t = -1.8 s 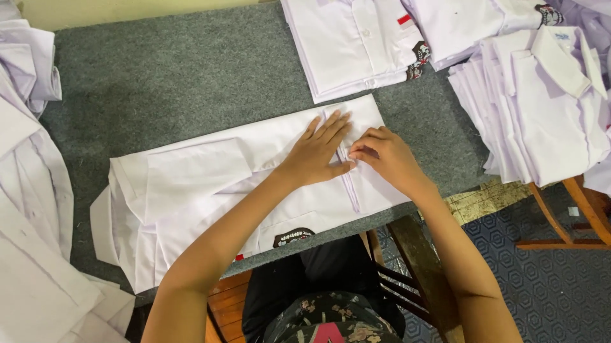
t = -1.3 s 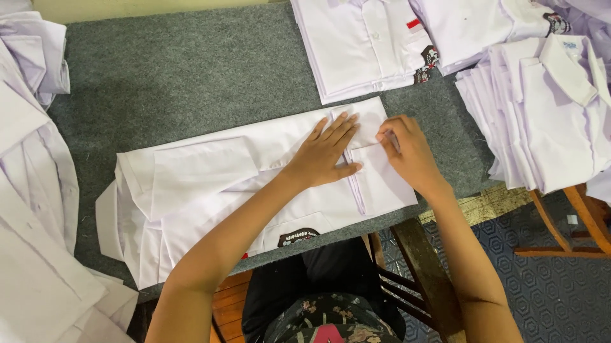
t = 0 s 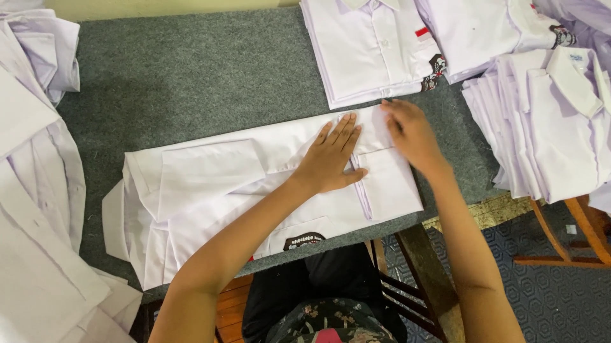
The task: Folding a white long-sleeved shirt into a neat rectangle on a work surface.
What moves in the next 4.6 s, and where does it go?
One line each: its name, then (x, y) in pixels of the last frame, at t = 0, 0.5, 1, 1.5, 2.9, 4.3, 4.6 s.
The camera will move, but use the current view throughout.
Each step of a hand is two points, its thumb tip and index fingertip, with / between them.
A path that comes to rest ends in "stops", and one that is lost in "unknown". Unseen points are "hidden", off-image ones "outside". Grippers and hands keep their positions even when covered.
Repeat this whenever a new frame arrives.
right hand: (388, 117)/(378, 106) (402, 96)/(383, 102) (384, 97)/(382, 98) (382, 94)/(389, 91) (402, 118)/(403, 112) (371, 245)/(361, 203) (375, 264)/(362, 231)

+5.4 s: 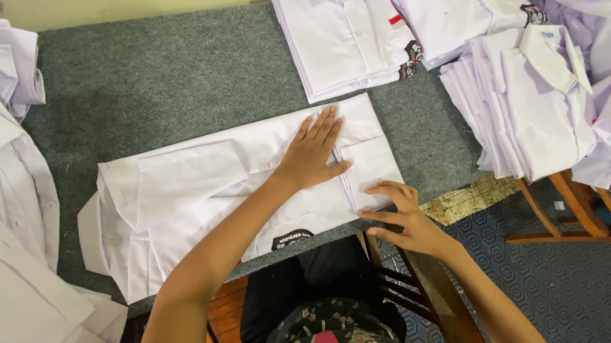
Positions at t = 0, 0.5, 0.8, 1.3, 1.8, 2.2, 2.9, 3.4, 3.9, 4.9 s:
white long-sleeved shirt with black badge: (244, 194) (244, 194) (243, 195) (244, 194) (244, 195) (244, 196) (244, 196) (234, 198) (215, 201) (182, 207)
left hand: (350, 166)/(341, 122) (350, 166)/(341, 122) (349, 164)/(340, 122) (349, 165)/(340, 122) (347, 165)/(338, 121) (348, 165)/(339, 121) (347, 164)/(340, 122) (328, 120)/(338, 103) (264, 127)/(272, 110) (107, 213)/(114, 197)
right hand: (367, 232)/(361, 221) (369, 205)/(364, 181) (353, 229)/(352, 189) (370, 174)/(359, 157) (336, 137)/(336, 110) (356, 120)/(360, 97) (370, 134)/(380, 138) (340, 131)/(332, 117) (285, 154)/(281, 107) (110, 236)/(98, 188)

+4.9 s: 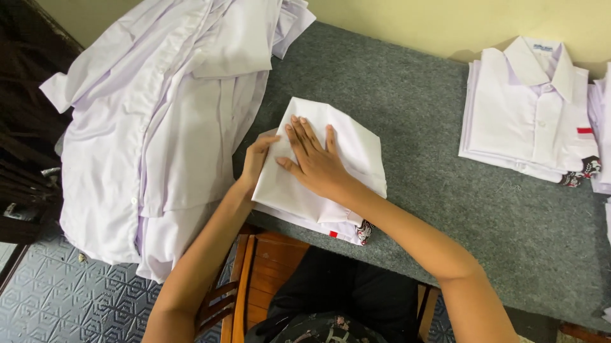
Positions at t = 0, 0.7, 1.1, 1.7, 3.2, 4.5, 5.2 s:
white long-sleeved shirt with black badge: (323, 171) (318, 177) (316, 178) (316, 179) (389, 134) stops
left hand: (279, 145)/(286, 138) (266, 202)/(261, 198) (258, 197)/(252, 198) (259, 201)/(256, 216) (355, 80)/(346, 78) (337, 169)/(331, 163) (334, 175)/(328, 169)
right hand: (279, 159)/(288, 126) (275, 172)/(277, 142) (275, 168)/(283, 145) (288, 133)/(295, 109) (435, 105)/(443, 104) (351, 84)/(363, 73) (353, 85)/(363, 72)

